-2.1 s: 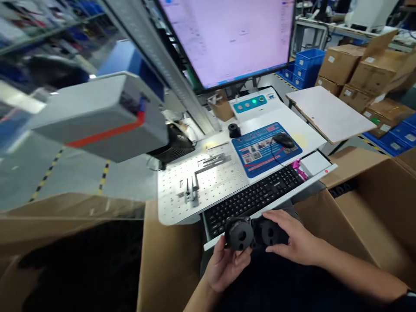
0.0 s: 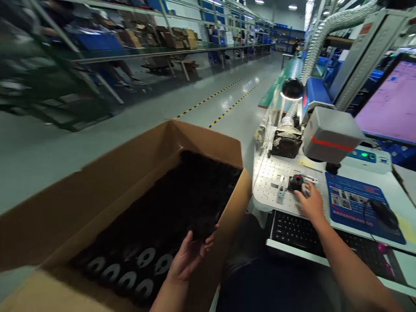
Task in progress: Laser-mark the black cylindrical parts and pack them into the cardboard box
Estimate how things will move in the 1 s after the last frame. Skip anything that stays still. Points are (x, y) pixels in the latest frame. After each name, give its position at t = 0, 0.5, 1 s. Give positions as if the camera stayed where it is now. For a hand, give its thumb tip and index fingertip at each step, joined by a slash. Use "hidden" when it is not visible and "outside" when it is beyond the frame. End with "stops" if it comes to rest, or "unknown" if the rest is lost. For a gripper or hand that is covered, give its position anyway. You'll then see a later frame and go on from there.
right hand: (296, 191)/(306, 183) (318, 229)/(320, 220) (311, 254)/(304, 241)

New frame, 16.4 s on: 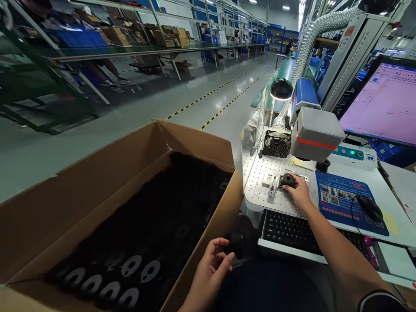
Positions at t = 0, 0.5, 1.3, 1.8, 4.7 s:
black cylindrical part: (287, 181) (287, 181) (288, 180) (288, 180) outside
black cylindrical part: (234, 244) (236, 244) (251, 242) (252, 246) hidden
left hand: (232, 251)/(226, 245) (235, 250)/(227, 243) (247, 252)/(239, 247) (248, 256)/(242, 253) unknown
right hand: (285, 185)/(288, 176) (285, 187)/(294, 177) (302, 244)/(296, 230) (301, 244)/(297, 228) outside

